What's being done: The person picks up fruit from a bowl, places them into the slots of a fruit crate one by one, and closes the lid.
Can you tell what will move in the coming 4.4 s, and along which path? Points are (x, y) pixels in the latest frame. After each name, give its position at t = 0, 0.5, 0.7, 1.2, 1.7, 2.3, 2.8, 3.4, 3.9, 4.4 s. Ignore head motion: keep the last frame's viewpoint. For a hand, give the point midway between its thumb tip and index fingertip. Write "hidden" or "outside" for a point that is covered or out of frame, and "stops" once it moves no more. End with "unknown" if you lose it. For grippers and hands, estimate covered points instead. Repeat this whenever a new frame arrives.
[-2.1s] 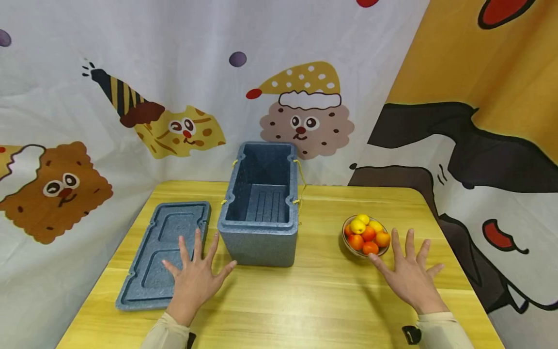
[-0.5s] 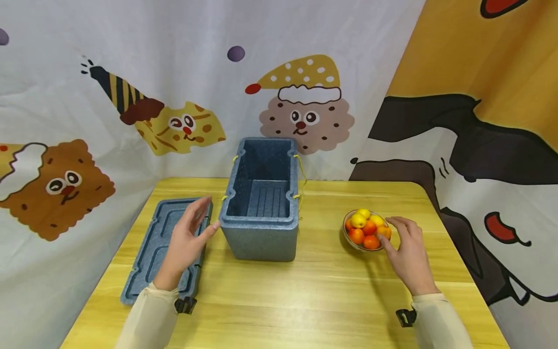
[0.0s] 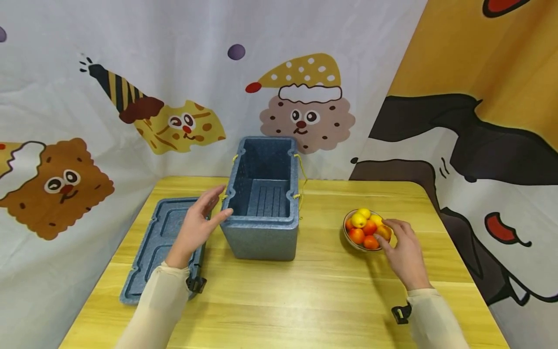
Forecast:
yellow-orange round fruit: (384, 232) (384, 232) (384, 232) (383, 232) (382, 233) (383, 233) (385, 231) (367, 203) (327, 180) (299, 171)
right hand: (382, 229) (382, 233) (383, 234) (385, 235) (384, 234) (384, 235) (387, 232) (367, 204) (328, 181) (298, 173)

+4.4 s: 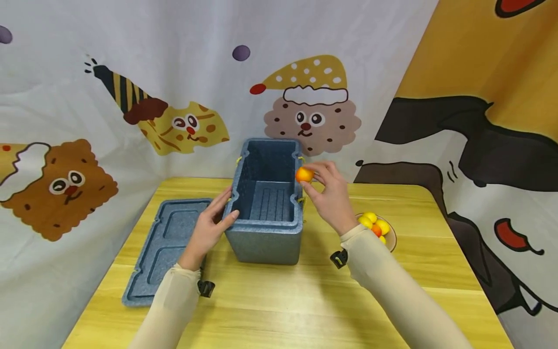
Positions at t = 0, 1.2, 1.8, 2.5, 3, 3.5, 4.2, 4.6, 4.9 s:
yellow-orange round fruit: (304, 174) (274, 189) (273, 195) (261, 183) stops
right hand: (302, 176) (271, 191) (269, 193) (271, 191) (281, 184) (310, 179) (342, 190) (360, 195) (370, 201)

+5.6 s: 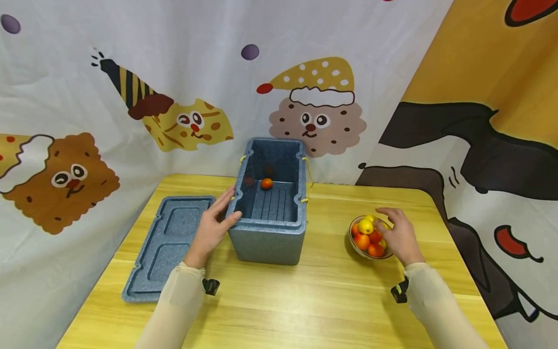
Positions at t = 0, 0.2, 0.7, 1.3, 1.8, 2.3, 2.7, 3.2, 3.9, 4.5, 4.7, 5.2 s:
small yellow lemon: (365, 227) (365, 227) (356, 227) (307, 241) stops
red-yellow peach: (375, 236) (375, 236) (375, 236) (373, 234) (375, 234) (375, 234) (375, 233) (378, 228) (370, 200) (323, 184) (304, 186) (285, 198)
right hand: (378, 217) (376, 219) (378, 223) (375, 229) (374, 233) (374, 234) (375, 233) (380, 226) (372, 200) (323, 184) (304, 187) (282, 200)

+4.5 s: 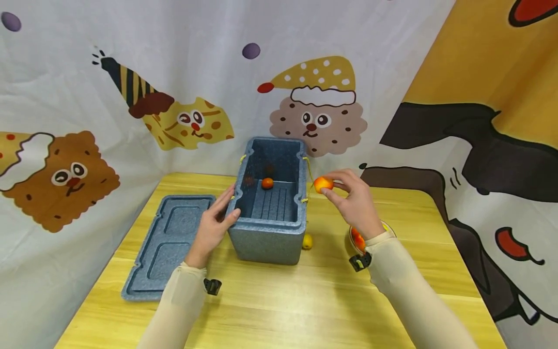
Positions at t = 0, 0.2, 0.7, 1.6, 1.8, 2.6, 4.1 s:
red-yellow peach: (323, 184) (305, 186) (285, 198) (262, 193) stops
right hand: (323, 185) (304, 187) (282, 200) (281, 202) (281, 202) (290, 199) (381, 225)

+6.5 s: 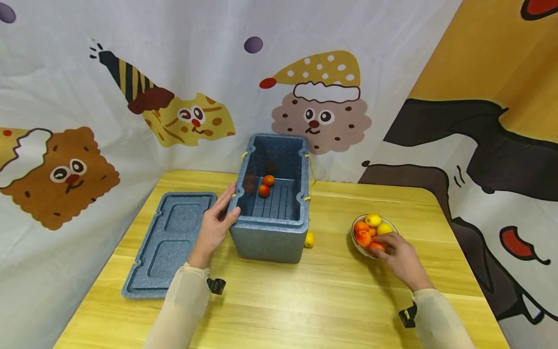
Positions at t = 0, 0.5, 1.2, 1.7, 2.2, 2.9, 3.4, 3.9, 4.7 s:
deep orange tangerine: (378, 247) (387, 235) (379, 206) (348, 191) (309, 187) (287, 195) (283, 200) (280, 199) hidden
right hand: (374, 246) (387, 232) (379, 204) (347, 188) (306, 185) (283, 193) (277, 203) stops

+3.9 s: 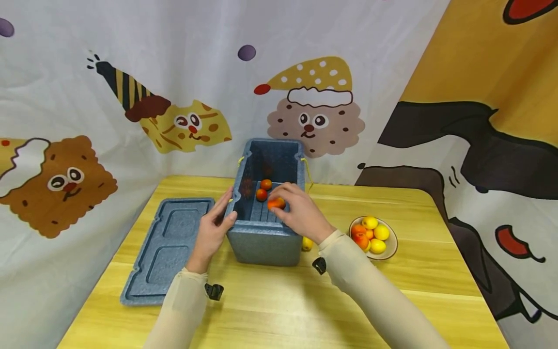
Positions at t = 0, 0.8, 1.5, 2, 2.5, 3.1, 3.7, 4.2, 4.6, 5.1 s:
right hand: (270, 206) (270, 207) (275, 205) (311, 192) (339, 195) (364, 210) (379, 223) (377, 229) (380, 232) (378, 237)

